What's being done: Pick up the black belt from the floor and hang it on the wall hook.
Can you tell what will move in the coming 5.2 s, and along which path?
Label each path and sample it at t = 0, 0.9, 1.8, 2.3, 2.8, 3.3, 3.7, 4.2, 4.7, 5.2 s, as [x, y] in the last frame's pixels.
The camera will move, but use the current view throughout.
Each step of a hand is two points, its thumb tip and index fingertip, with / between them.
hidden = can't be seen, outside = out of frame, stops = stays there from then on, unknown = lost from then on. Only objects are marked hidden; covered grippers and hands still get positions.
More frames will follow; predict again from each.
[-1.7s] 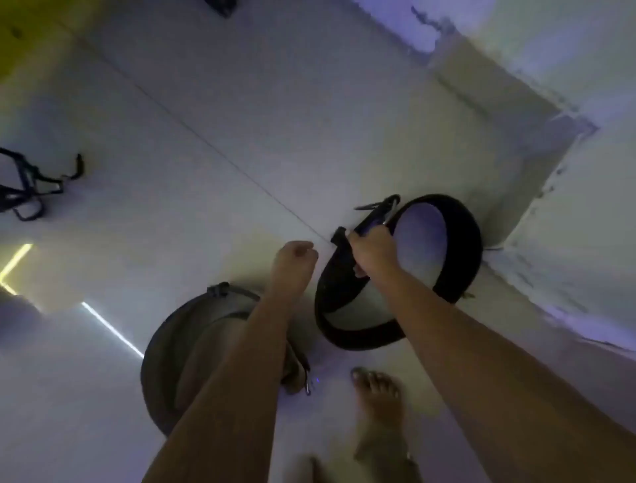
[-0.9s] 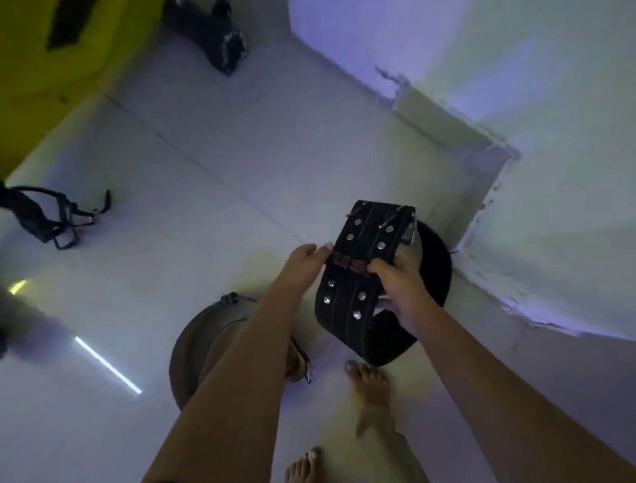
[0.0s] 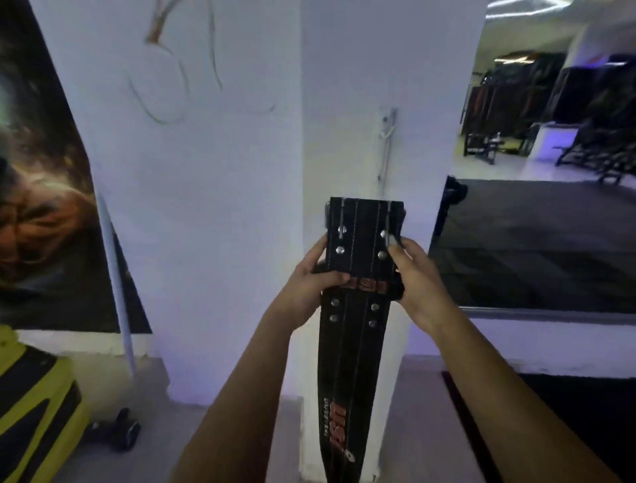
black USI weightlifting belt with red logo: [346, 403] [405, 333] [409, 317] [403, 274] [449, 242] [453, 211] [457, 222] [468, 258] [486, 242] [469, 226]
left hand: [348, 281]/[350, 232] [472, 14]/[454, 0] [426, 167]/[423, 159] [430, 127]/[428, 103] [443, 185]/[449, 163] [458, 199]/[458, 187] [454, 198]/[450, 197] outside outside outside
right hand: [387, 235]/[376, 235] [469, 126]/[467, 113] [480, 76]/[490, 66] [503, 5]/[493, 6] outside outside outside outside [563, 28]/[546, 15] [508, 187]/[491, 159]

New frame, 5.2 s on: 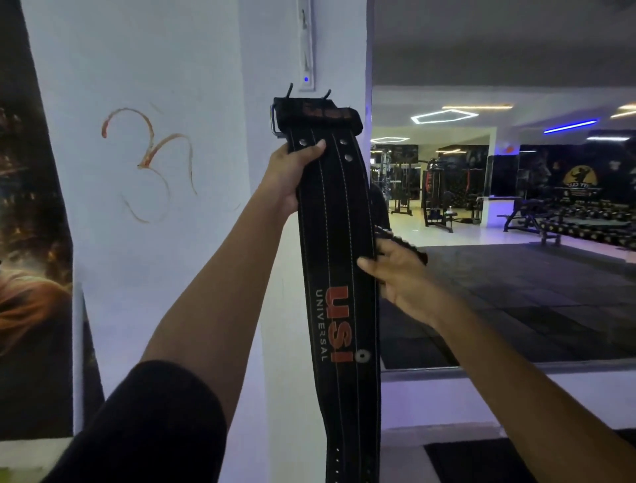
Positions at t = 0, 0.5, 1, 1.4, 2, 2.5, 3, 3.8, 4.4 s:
black USI weightlifting belt with red logo: [342, 291] [339, 297] [325, 312] [311, 317] [308, 360] [289, 340] [316, 268] [311, 252] [296, 261]
left hand: [326, 148]/[325, 145] [327, 156]/[324, 153] [331, 169]/[330, 156] [300, 159]/[316, 146] [297, 154]/[313, 166] [273, 115]/[287, 116] [280, 80]/[288, 80] [288, 101]/[283, 99] [262, 261]/[265, 266]
right hand: [358, 266]/[351, 250] [357, 288]/[351, 264] [366, 135]/[341, 158] [331, 116]/[330, 119] [342, 114]/[325, 141] [341, 121]/[323, 130] [329, 72]/[324, 78] [329, 98]/[334, 101] [302, 258]/[302, 258]

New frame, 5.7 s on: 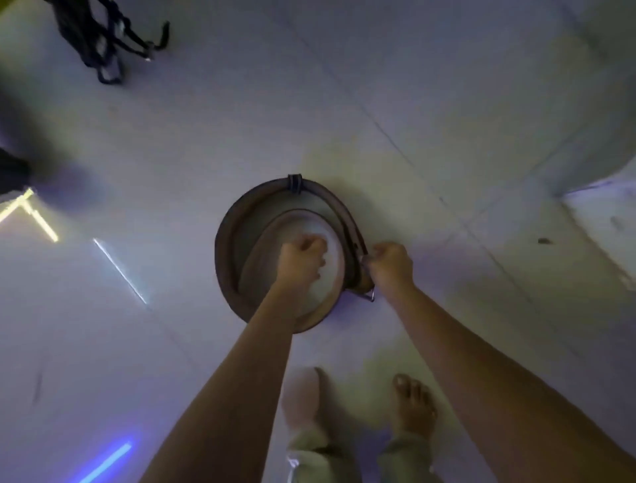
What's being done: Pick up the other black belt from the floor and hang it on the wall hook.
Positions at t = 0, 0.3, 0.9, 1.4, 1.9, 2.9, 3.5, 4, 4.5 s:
black Rishi Fitness belt with tan lining: [229, 264] [227, 260] [239, 257] [308, 338] hidden hidden hidden hidden hidden
left hand: [321, 243]/[329, 243] [330, 234]/[336, 232] [358, 191]/[361, 183] [415, 141]/[397, 136] unknown
right hand: [360, 257]/[371, 249] [377, 246]/[374, 246] [423, 201]/[395, 225] [453, 162]/[451, 154] unknown

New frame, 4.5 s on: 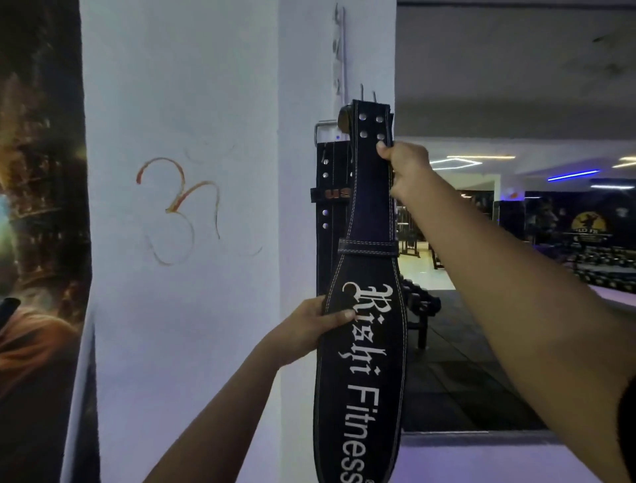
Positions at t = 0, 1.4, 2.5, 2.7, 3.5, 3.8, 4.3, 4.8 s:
black Rishi Fitness belt with tan lining: [362, 383] [388, 399] [403, 406] [401, 387] [394, 381] [392, 387] [377, 425] [381, 431]
left hand: [355, 312]/[364, 305] [372, 282]/[378, 267] [390, 181]/[395, 180] [385, 174]/[385, 163] [372, 167]/[371, 152] [378, 175]/[379, 159] [379, 225]/[390, 206] [336, 167]/[348, 177]
right hand: [371, 149]/[374, 150] [400, 155]/[394, 153] [401, 242]/[396, 232] [407, 218]/[400, 212] [401, 312]/[396, 290] [410, 205]/[393, 215] [387, 160]/[383, 168] [362, 179]/[352, 183]

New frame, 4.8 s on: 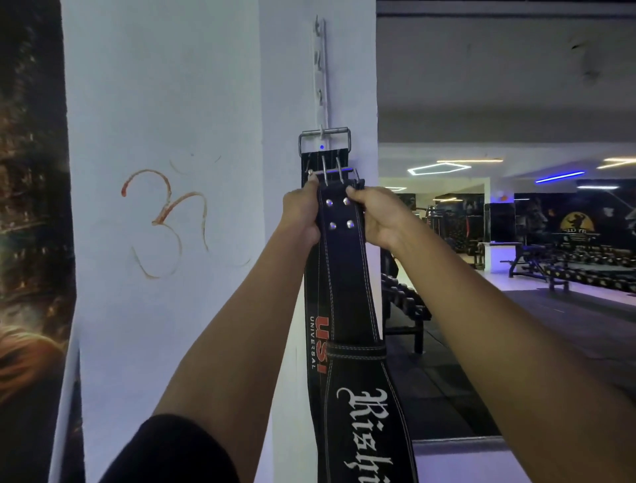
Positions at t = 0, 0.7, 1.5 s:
black Rishi Fitness belt with tan lining: [368, 448] [317, 407] [347, 276]
left hand: [318, 178]/[330, 188] [310, 153]/[319, 158] [309, 91]/[313, 99]
right hand: [344, 190]/[334, 194] [344, 151]/[331, 158] [334, 84]/[337, 96]

